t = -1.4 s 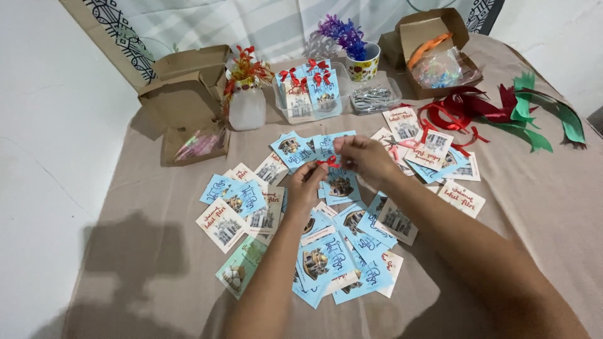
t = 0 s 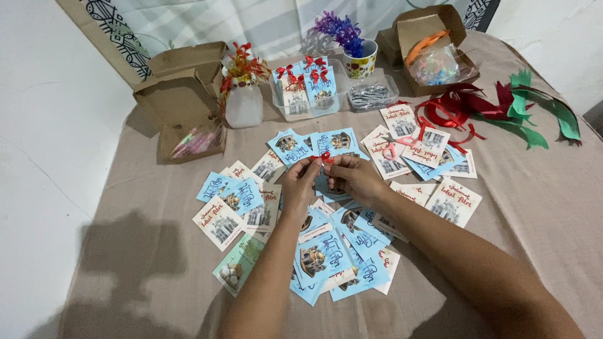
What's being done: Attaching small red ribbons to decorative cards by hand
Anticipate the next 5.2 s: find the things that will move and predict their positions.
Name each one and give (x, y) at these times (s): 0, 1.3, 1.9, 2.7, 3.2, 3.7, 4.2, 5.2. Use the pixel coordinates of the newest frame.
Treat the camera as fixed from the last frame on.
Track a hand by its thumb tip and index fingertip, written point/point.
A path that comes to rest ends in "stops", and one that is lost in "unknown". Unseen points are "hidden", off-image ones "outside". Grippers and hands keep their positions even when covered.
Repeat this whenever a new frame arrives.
right hand: (325, 170)/(326, 167) (328, 164)/(319, 158) (329, 164)/(324, 160) (327, 164)/(326, 147) (329, 169)/(325, 148) (329, 160)/(327, 158) (330, 160)/(328, 158) (328, 162)/(323, 151)

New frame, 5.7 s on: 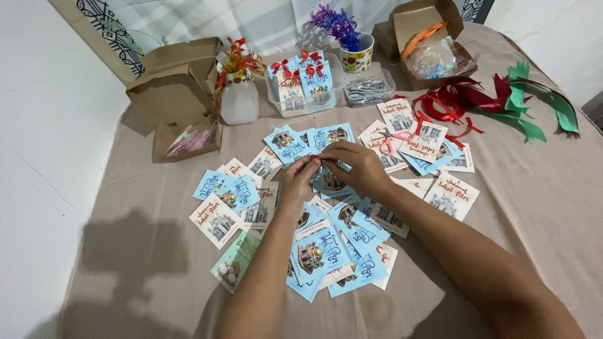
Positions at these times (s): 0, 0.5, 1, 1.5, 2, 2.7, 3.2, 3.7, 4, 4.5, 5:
right hand: (326, 162)/(317, 154) (323, 162)/(321, 157) (323, 160)/(323, 157) (322, 163)/(322, 149) (326, 161)/(320, 154) (326, 155)/(325, 157) (330, 158)/(330, 164) (327, 158)/(323, 155) stops

